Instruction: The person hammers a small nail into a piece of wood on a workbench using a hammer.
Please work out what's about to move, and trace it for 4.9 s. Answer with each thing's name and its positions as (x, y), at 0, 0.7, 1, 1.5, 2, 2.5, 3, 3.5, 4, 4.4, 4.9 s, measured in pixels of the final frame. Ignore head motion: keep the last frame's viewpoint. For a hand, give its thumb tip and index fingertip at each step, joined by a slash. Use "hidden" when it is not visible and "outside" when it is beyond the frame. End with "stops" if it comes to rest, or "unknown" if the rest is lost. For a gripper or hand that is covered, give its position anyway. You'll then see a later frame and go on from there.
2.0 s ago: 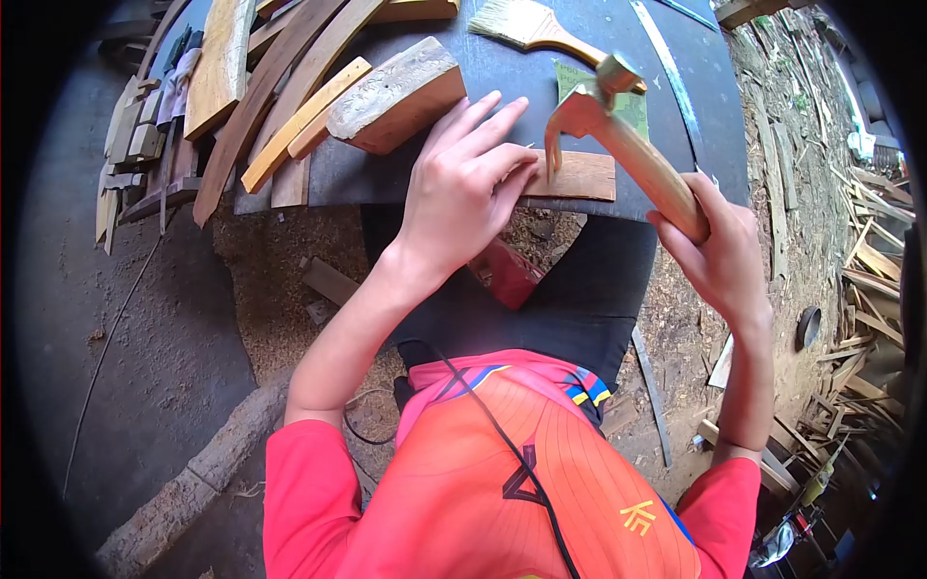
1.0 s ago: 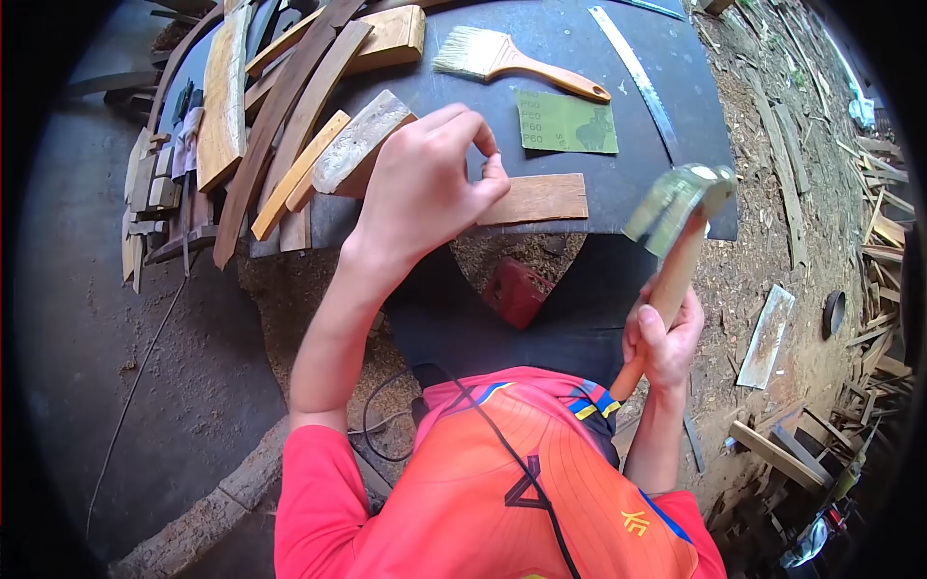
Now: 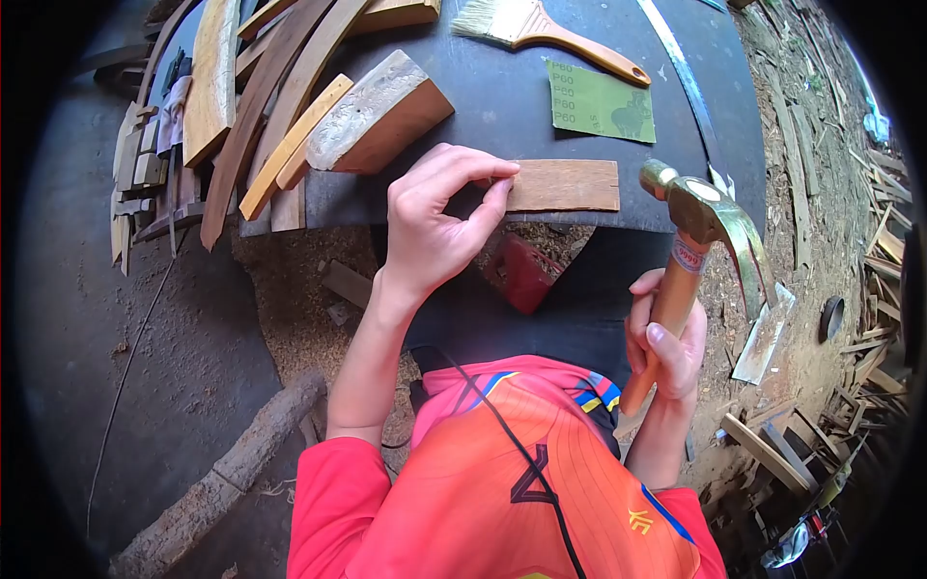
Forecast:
claw hammer with wooden handle: (685, 263) (678, 265) (675, 264) (669, 262) (661, 263) (653, 265) (643, 256) (656, 248) stops
left hand: (500, 181)/(509, 171) (503, 182)/(513, 169) (504, 182)/(514, 169) (504, 182)/(515, 169) (508, 189)/(520, 174) (504, 187)/(515, 139) (500, 185)/(495, 126) (498, 187)/(507, 169) stops
right hand: (652, 326)/(633, 283) (644, 326)/(627, 285) (644, 326)/(625, 285) (637, 325)/(619, 284) (628, 326)/(612, 285) (615, 331)/(600, 289) (604, 319)/(593, 283) (616, 307)/(600, 271) (621, 307)/(603, 270) (618, 313)/(601, 274) (613, 318)/(595, 279)

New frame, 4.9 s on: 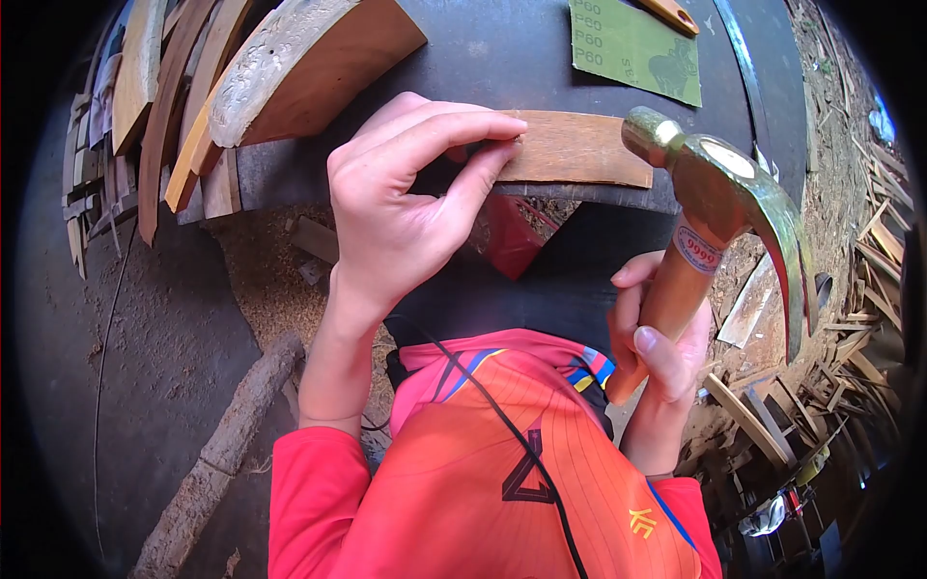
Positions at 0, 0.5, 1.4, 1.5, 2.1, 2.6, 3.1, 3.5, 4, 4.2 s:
claw hammer with wooden handle: (695, 255) (659, 268) (734, 341) (618, 255) (655, 233) (636, 237) (618, 236) (599, 233) (603, 240) (602, 240)
left hand: (493, 146)/(509, 123) (499, 146)/(520, 86) (495, 152)/(496, 65) (495, 150)/(497, 62) (516, 154)/(522, 88) (534, 135)/(535, 130) (540, 123)/(534, 122) (535, 134)/(526, 134) (522, 125)/(506, 131) (501, 142)/(498, 129)
right hand: (635, 332)/(612, 272) (617, 357)/(585, 287) (654, 449)/(587, 331) (628, 401)/(571, 312) (646, 327)/(590, 282) (623, 316)/(579, 279) (587, 305)/(568, 277) (573, 298)/(557, 266) (571, 304)/(551, 284) (575, 301)/(556, 282)

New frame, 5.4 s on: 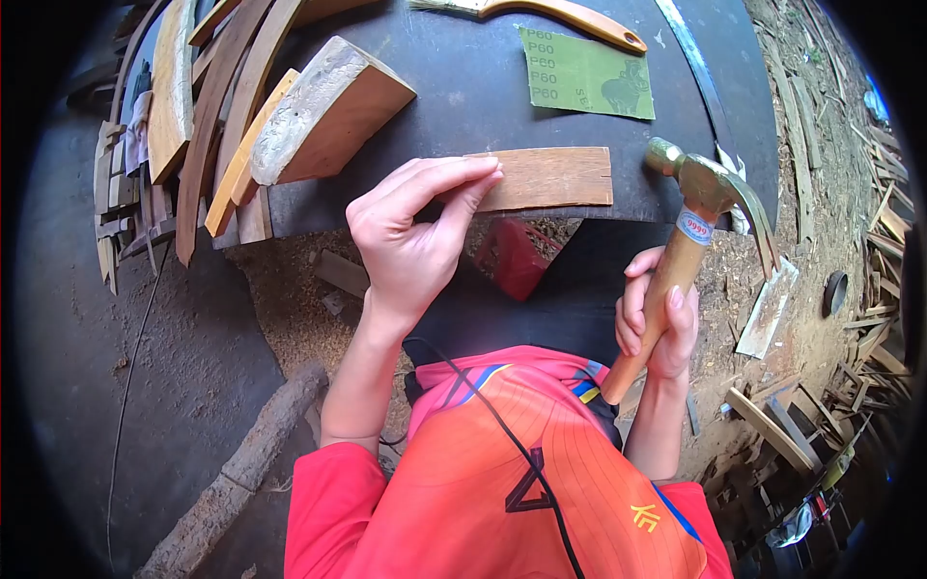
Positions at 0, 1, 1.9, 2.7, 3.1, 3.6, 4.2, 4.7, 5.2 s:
claw hammer with wooden handle: (690, 239) (690, 238) (685, 232) (580, 271) (557, 258) (682, 340) (588, 269) (621, 239) (578, 159)
left hand: (484, 174)/(488, 161) (487, 179)/(490, 166) (492, 185)/(496, 169) (478, 191)/(450, 115) (477, 191)/(442, 110) (481, 193)/(441, 113) (485, 192)/(436, 108) (520, 221)/(467, 125) (492, 223)/(459, 173)
right hand: (682, 285)/(629, 266) (679, 283)/(627, 264) (679, 285)/(624, 270) (576, 379)/(537, 322) (563, 365)/(541, 318) (612, 430)/(556, 353) (578, 359)/(546, 321) (582, 306)/(609, 261) (636, 232)/(631, 160)

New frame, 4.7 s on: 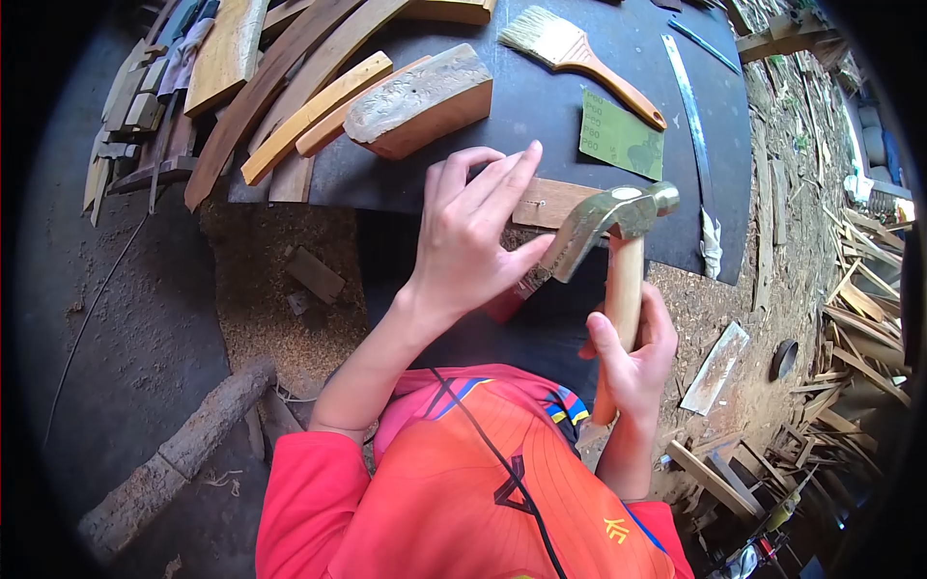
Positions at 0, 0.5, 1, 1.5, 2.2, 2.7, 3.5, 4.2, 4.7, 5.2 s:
claw hammer with wooden handle: (626, 265) (617, 196) (578, 196) (589, 202) (626, 198) (694, 182) (691, 287) (667, 279) (659, 275) (659, 277)
small flat rectangular wood piece: (555, 204) (569, 209) (567, 219) (567, 223) (562, 213) (569, 208) stops
small metal nail: (539, 204) (539, 204) (539, 204) (539, 204) (539, 204) (539, 204) (543, 161) (535, 196) stops
left hand: (552, 237)/(540, 152) (519, 238)/(511, 189) (518, 235)/(510, 202) (507, 219)/(510, 197) (507, 218)/(517, 191) (528, 216)/(536, 184) (549, 170)/(546, 162) (533, 198)/(542, 183) stops
right hand: (589, 314)/(612, 282) (646, 257)/(657, 203) (642, 242)/(628, 186) (662, 238)/(637, 179) (674, 223)/(655, 170) (672, 228)/(701, 182) (652, 312)/(675, 289) (639, 302)/(643, 278) (625, 295)/(636, 272) (625, 295)/(635, 271)

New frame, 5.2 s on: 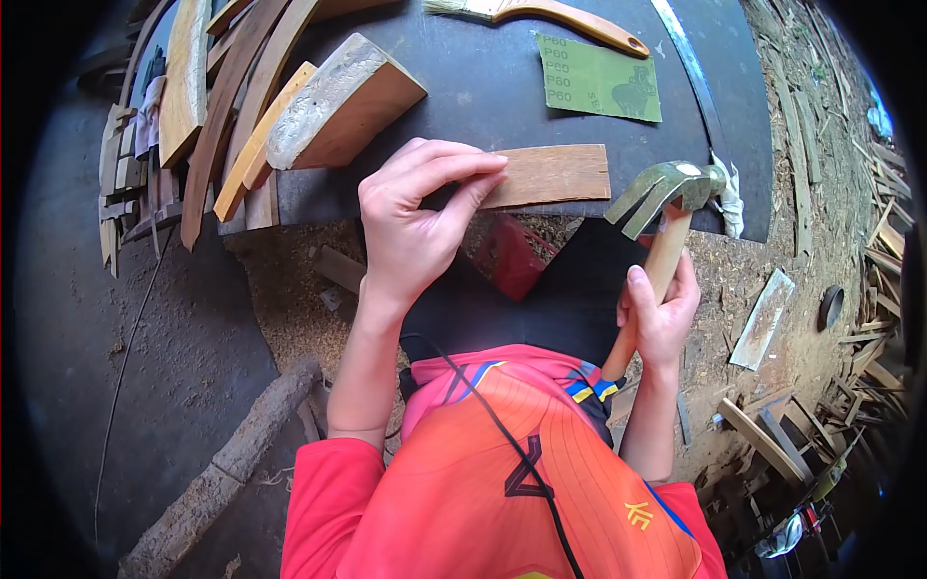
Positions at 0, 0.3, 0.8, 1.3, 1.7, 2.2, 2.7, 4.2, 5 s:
claw hammer with wooden handle: (669, 240) (669, 240) (669, 239) (668, 239) (734, 329) (655, 268) (583, 260) (641, 290) (575, 165)
small metal nail: (505, 169) (505, 170) (506, 170) (508, 170) (505, 172) (502, 176) (499, 180) (490, 182) hidden
left hand: (490, 176)/(498, 159) (488, 175)/(497, 159) (488, 175)/(497, 159) (490, 174)/(498, 160) (491, 179)/(499, 165) (497, 180)/(502, 160) (494, 182)/(481, 125) (502, 194)/(466, 125) (494, 215)/(477, 171)
right hand: (629, 266)/(642, 236) (630, 265)/(640, 236) (629, 265)/(640, 234) (628, 265)/(639, 233) (687, 372)/(663, 285) (624, 335)/(595, 264) (576, 351)/(537, 262) (600, 373)/(576, 268) (622, 223)/(594, 149)

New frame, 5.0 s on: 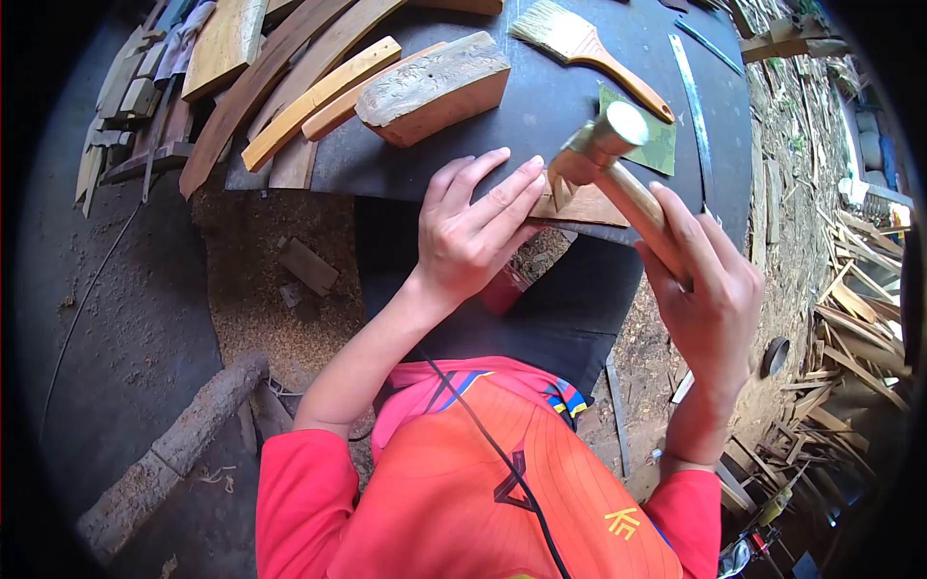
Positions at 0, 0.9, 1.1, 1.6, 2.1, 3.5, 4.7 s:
claw hammer with wooden handle: (630, 195) (613, 197) (641, 191) (645, 196) (677, 207) (672, 262) (681, 261)
small flat rectangular wood piece: (577, 204) (579, 212) (575, 204) (587, 208) (582, 200) (625, 207) (630, 209)
left hand: (531, 225)/(535, 183) (532, 221)/(534, 186) (529, 216)/(533, 184) (547, 209)/(554, 179) (560, 225)/(569, 212) (616, 197)/(640, 188) (621, 205)/(640, 194)
right hand: (650, 245)/(655, 187) (663, 231)/(635, 174) (670, 222)/(653, 163) (669, 227)/(659, 170) (669, 252)/(693, 193) (657, 292)/(634, 247) (680, 285)/(643, 247)

